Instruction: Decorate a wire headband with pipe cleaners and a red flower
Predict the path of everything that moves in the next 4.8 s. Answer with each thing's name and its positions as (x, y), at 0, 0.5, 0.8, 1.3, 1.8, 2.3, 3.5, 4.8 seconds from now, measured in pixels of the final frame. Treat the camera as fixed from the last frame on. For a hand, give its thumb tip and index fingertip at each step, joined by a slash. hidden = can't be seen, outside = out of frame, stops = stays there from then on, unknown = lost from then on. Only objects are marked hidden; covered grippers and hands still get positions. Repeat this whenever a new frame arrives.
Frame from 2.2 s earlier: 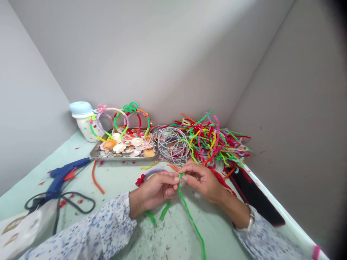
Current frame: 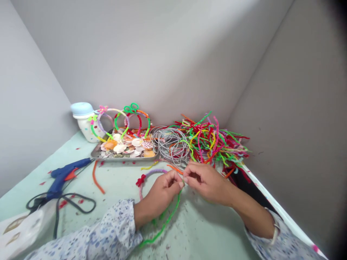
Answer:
green pipe cleaner: (170, 219) (170, 218) (171, 217) (172, 219) (172, 221) (183, 207) (174, 211) (162, 191)
left hand: (183, 183)/(181, 187) (182, 182)/(182, 187) (182, 180)/(181, 185) (182, 182)/(181, 187) (180, 187)/(179, 191) (177, 172)/(175, 177) (175, 171)/(174, 176) (177, 172)/(178, 174)
right hand: (187, 179)/(187, 183) (185, 175)/(186, 180) (184, 178)/(183, 180) (183, 179)/(183, 181) (185, 183)/(185, 184) (185, 175)/(178, 174) (180, 183)/(172, 181) (184, 175)/(179, 174)

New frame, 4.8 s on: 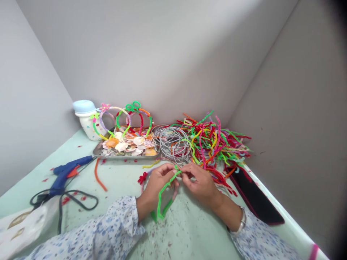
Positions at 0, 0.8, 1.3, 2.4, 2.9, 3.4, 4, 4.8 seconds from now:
green pipe cleaner: (163, 189) (165, 193) (170, 192) (167, 192) (163, 191) (165, 192) (170, 191) (169, 189)
left hand: (179, 170)/(180, 173) (180, 171)/(178, 175) (181, 173)/(178, 176) (179, 172)/(177, 177) (178, 172)/(176, 176) (179, 172)/(178, 175) (179, 174)/(177, 179) (177, 174)/(174, 178)

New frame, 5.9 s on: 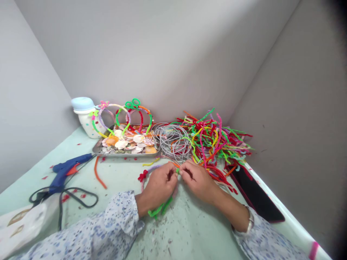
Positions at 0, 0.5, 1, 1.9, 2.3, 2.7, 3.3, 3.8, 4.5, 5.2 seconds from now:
green pipe cleaner: (171, 197) (182, 177) (165, 199) (169, 198) (170, 198) (173, 190) (174, 189) (171, 181) (185, 182) (184, 181)
left hand: (176, 175)/(176, 180) (178, 177)/(181, 179) (179, 172)/(176, 177) (182, 177)/(180, 181) (182, 178)/(180, 181) (180, 170)/(180, 176) (183, 171)/(184, 174) (177, 165)/(175, 166) (174, 164)/(174, 167) (174, 165)/(173, 170)
right hand: (183, 171)/(182, 177) (184, 174)/(184, 178) (183, 172)/(182, 175) (183, 172)/(184, 177) (182, 170)/(183, 176) (182, 166)/(181, 172) (183, 166)/(184, 172) (175, 175)/(175, 179) (180, 176)/(181, 182) (180, 172)/(178, 177)

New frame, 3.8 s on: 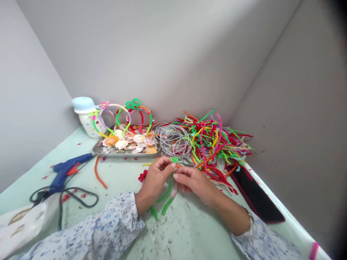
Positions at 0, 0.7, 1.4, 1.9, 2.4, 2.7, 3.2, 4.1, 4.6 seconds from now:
green pipe cleaner: (171, 181) (184, 182) (184, 181) (184, 179) (187, 167) (184, 168) (177, 176) (183, 178) (178, 171)
left hand: (177, 165)/(175, 166) (174, 164)/(174, 166) (174, 164)/(173, 170) (176, 166)/(175, 172) (178, 167)/(176, 174) (178, 167)/(175, 174) (178, 169)/(177, 175) (183, 174)/(181, 172) (179, 179)/(180, 173)
right hand: (174, 174)/(174, 179) (179, 176)/(181, 181) (180, 172)/(178, 176) (179, 177)/(173, 173) (184, 170)/(180, 168) (185, 171)/(179, 168) (183, 174)/(178, 170) (184, 175)/(180, 171) (184, 175)/(181, 173)

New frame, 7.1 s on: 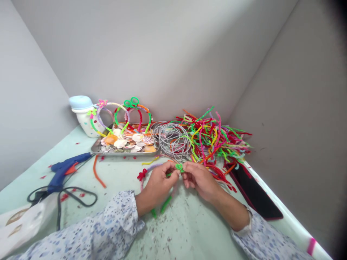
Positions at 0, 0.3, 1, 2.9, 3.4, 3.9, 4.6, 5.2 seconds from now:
left hand: (180, 170)/(182, 176) (177, 167)/(176, 173) (176, 171)/(175, 176) (179, 170)/(177, 174) (180, 170)/(178, 175) (182, 178)/(178, 182) (179, 167)/(178, 172) (181, 171)/(181, 170)
right hand: (183, 165)/(184, 173) (184, 170)/(179, 164) (182, 171)/(182, 175) (182, 167)/(180, 171) (181, 168)/(181, 172) (181, 170)/(181, 173) (181, 166)/(179, 165) (184, 163)/(184, 170)

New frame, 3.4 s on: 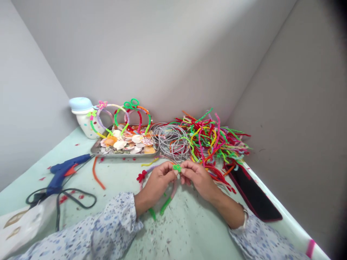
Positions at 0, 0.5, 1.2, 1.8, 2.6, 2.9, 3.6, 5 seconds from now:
left hand: (179, 172)/(177, 176) (181, 179)/(178, 183) (178, 169)/(177, 173) (181, 172)/(181, 171) (174, 166)/(173, 170) (174, 165)/(173, 169) (176, 168)/(175, 171) (174, 172)/(176, 172)
right hand: (181, 169)/(180, 173) (180, 171)/(180, 174) (181, 167)/(178, 166) (183, 164)/(184, 171) (176, 176)/(180, 182) (177, 173)/(181, 182) (182, 167)/(182, 173) (180, 172)/(177, 167)

